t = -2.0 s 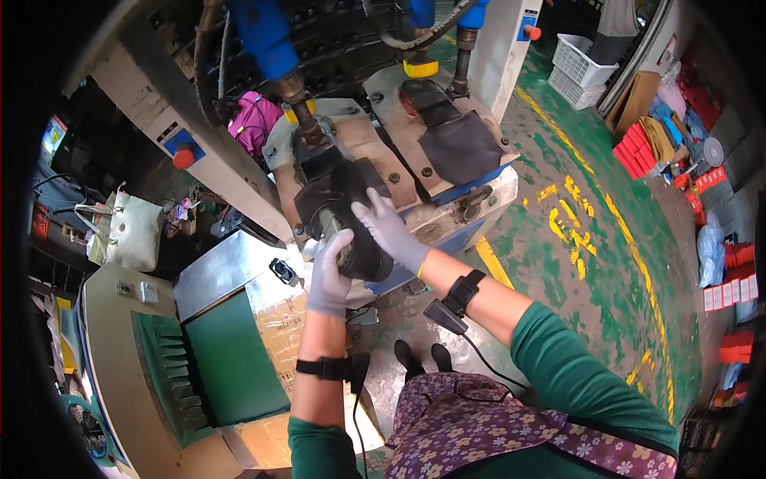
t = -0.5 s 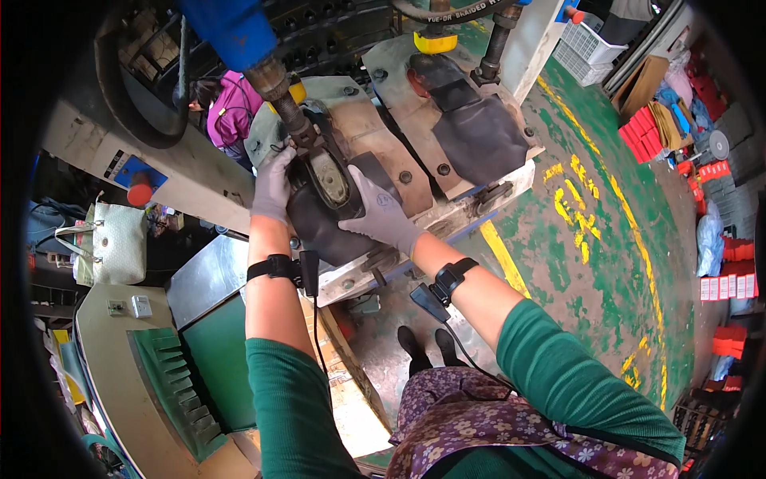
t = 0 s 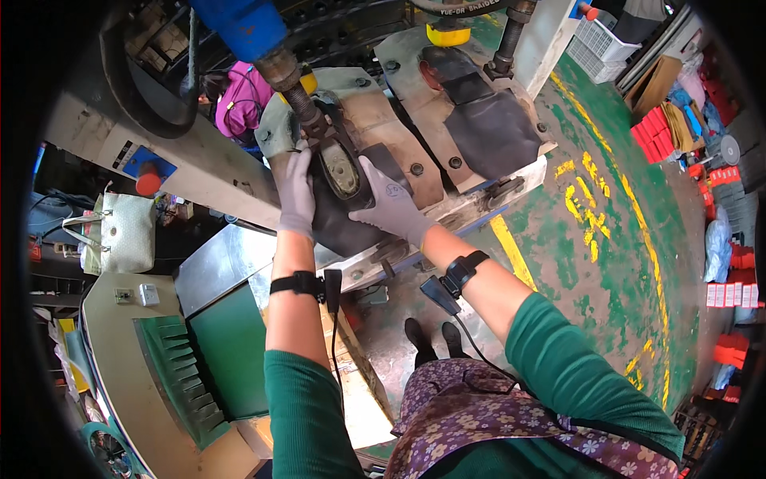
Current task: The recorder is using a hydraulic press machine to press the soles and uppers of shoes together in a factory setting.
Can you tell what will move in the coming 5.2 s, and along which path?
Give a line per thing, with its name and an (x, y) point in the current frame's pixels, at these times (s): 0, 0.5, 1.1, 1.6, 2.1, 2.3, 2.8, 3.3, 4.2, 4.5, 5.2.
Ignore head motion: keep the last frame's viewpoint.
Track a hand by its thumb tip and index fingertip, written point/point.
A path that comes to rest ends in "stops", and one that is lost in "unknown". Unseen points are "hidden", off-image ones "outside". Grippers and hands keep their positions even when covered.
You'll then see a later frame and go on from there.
black leather shoe: (335, 163) (315, 162) (305, 156) (311, 149) stops
black leather shoe: hidden hidden hidden hidden hidden hidden hidden hidden hidden (216, 384) (405, 384)
left hand: (309, 164)/(308, 148) (287, 165)/(286, 151) (263, 208)/(259, 193) (358, 406)/(332, 407) unknown
right hand: (351, 216)/(363, 156) (333, 219)/(343, 159) (341, 212)/(351, 153) (491, 351)/(487, 344) (514, 344)/(510, 342) (486, 328)/(485, 326) (326, 364)/(312, 355) (308, 371)/(295, 354) (308, 369)/(297, 355) (307, 369)/(294, 355) (413, 375)/(391, 376)

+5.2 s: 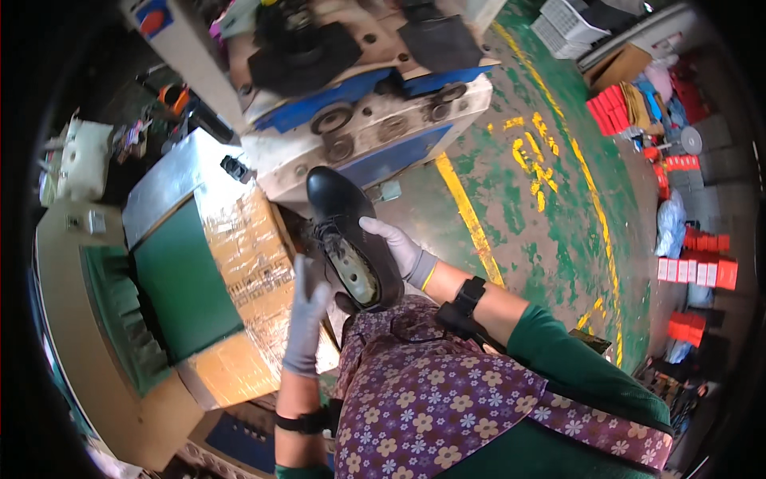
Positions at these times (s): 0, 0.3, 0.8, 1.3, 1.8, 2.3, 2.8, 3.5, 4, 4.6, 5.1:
black leather shoe: (352, 239) (391, 196) (453, 141) (434, 44) (414, 23) (415, 22) (410, 20) (431, 11) (429, 17) (429, 4) (429, 4)
left hand: (332, 290)/(303, 256) (401, 246)/(392, 201) (478, 169)/(438, 127) (469, 50)/(439, 34) (457, 34)/(420, 22) (452, 34)/(428, 15) (444, 35)/(419, 17) (426, 47)/(398, 41) (385, 194)/(367, 181) (393, 344)/(391, 345) (375, 341)/(372, 338)
right hand: (362, 225)/(338, 233) (414, 180)/(395, 165) (464, 110)/(465, 106) (480, 78)/(474, 39) (443, 55)/(452, 24) (439, 47)/(448, 17) (438, 42)/(443, 15) outside (456, 2)/outside (513, 172)/(512, 177) (392, 95)/(394, 89)

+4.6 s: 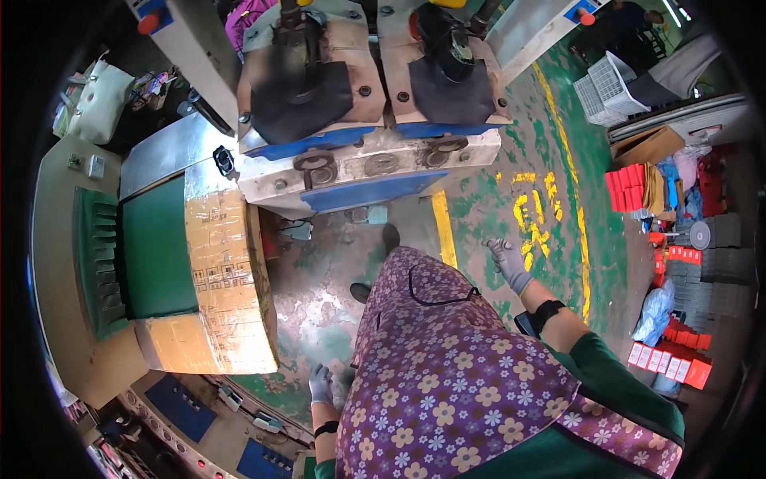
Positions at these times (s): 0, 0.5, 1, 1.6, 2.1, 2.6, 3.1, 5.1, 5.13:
black leather shoe: (297, 57) (297, 57) (309, 75) (309, 458) outside outside hidden outside outside
black leather shoe: (443, 43) (443, 43) (443, 43) (443, 43) (443, 43) (443, 43) (443, 43) (283, 422) (289, 449)
left hand: (328, 367)/(326, 367) (313, 359)/(312, 355) (350, 378)/(343, 375) (312, 468)/(297, 438) outside outside outside (303, 434)/(298, 398) (303, 453)/(295, 418)
right hand: (488, 242)/(486, 246) (376, 137)/(383, 129) (302, 22)/(291, 34) (327, 453)/(288, 450) outside (350, 445)/(333, 435) (418, 173)/(419, 169) (332, 398)/(293, 382) (329, 424)/(293, 411)

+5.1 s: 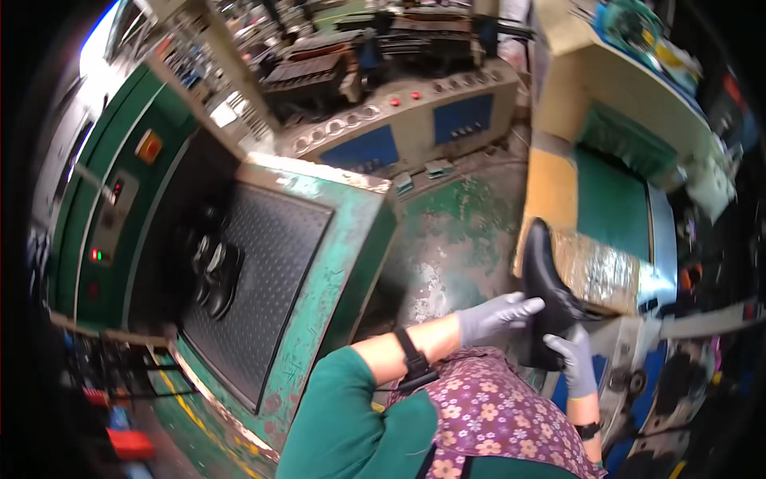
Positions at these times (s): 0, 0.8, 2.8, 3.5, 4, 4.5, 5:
black leather shoe: (547, 293) (267, 234) hidden hidden hidden hidden hidden
black leather shoe: hidden hidden hidden hidden (618, 188) (627, 334) (675, 376)
left hand: (539, 305)/(541, 305) (242, 224)/(258, 223) (617, 131)/(610, 133) (601, 130)/(595, 135) (618, 186)/(621, 183) (636, 318)/(662, 310) (668, 369)/(678, 370)
right hand: (547, 348)/(558, 315) (365, 284)/(363, 258) (585, 279)/(594, 281) (584, 275)/(593, 277) (589, 265)/(597, 269) (633, 353)/(626, 329) (666, 390)/(665, 408)

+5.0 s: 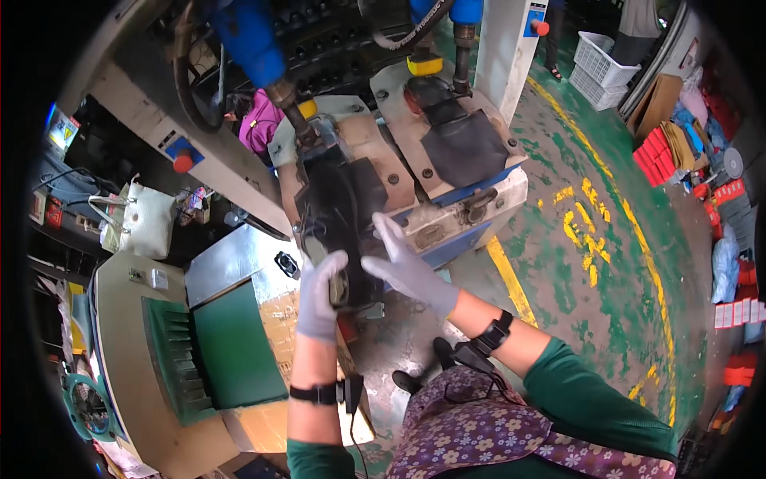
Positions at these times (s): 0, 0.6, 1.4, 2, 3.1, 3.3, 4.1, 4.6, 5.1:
black leather shoe: (337, 234) (331, 165) (327, 154) stops
black leather shoe: hidden hidden hidden hidden hidden hidden (222, 373) (380, 447) (464, 355)
left hand: (339, 272)/(328, 248) (359, 188)/(331, 185) (334, 291)/(307, 274) (357, 416)/(327, 414) (190, 371)/(188, 367) (183, 377)/(185, 376) (218, 385)/(226, 381) (344, 445)/(371, 431) (455, 383)/(458, 355)
right hand: (364, 263)/(380, 217) (354, 220)/(363, 178) (410, 268)/(407, 250) (524, 365)/(524, 363) (311, 369)/(303, 360) (311, 370)/(305, 362) (309, 372)/(302, 362) (387, 428)/(385, 434) (477, 360)/(457, 340)

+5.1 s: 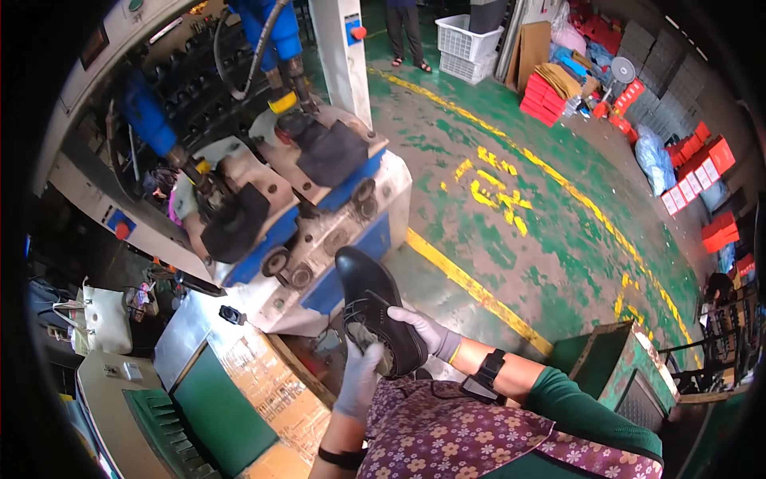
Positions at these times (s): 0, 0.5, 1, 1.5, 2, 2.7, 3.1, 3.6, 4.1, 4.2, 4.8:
black leather shoe: (377, 314) (337, 173) (311, 133) (314, 138) (314, 139) (309, 134) (311, 132) (309, 126) (303, 129) stops
left hand: (376, 338)/(371, 317) (352, 186)/(323, 178) (322, 132)/(301, 135) (292, 132)/(293, 127) (313, 148)/(294, 140) (331, 140)/(309, 131) (329, 146)/(293, 135) (350, 246)/(326, 232) (391, 379)/(379, 381) (406, 404)/(399, 406) (404, 419)/(400, 420)
right hand: (390, 314)/(370, 308) (361, 229)/(361, 182) (327, 166)/(329, 132) (329, 167)/(332, 133) (329, 168)/(330, 133) (323, 161)/(324, 131) (329, 156)/(324, 125) (314, 123)/(302, 114) (408, 184)/(409, 185) (424, 215)/(427, 225) (252, 210)/(262, 189)

